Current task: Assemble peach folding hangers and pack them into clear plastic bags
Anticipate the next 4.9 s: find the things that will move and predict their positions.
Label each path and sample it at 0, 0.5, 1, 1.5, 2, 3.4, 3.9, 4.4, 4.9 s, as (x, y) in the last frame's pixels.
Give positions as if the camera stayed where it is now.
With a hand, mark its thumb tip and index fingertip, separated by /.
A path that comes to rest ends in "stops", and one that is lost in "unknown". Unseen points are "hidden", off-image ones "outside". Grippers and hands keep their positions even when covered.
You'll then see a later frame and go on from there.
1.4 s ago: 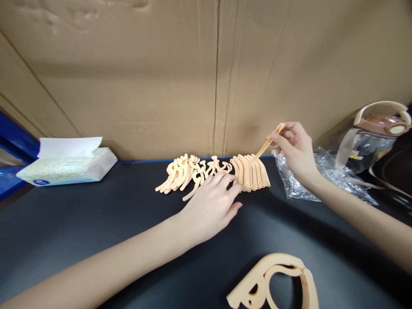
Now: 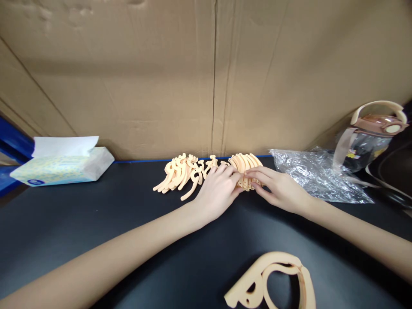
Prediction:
peach folding hanger: (281, 263) (281, 263) (275, 257) (285, 245) (298, 196) (207, 178) (215, 185) (200, 191) (212, 194)
small curved peach hanger end piece: hidden hidden hidden (214, 231) (189, 185) (156, 180) stops
peach hanger arm piece: hidden hidden hidden hidden (274, 165) (240, 167) (258, 179) (259, 169) (259, 171)
left hand: (243, 189)/(241, 178) (243, 204)/(240, 195) (244, 248)/(233, 245) (220, 180)/(216, 200) (200, 165)/(194, 169) (220, 185)/(218, 179) (227, 203)/(222, 197) (228, 177)/(216, 195) (214, 170)/(212, 186)
right hand: (254, 182)/(245, 179) (259, 226)/(251, 215) (240, 238)/(255, 237) (235, 184)/(235, 187) (252, 135)/(250, 146) (236, 168)/(231, 167) (242, 155)/(236, 167) (246, 158)/(250, 151) (239, 155)/(239, 164)

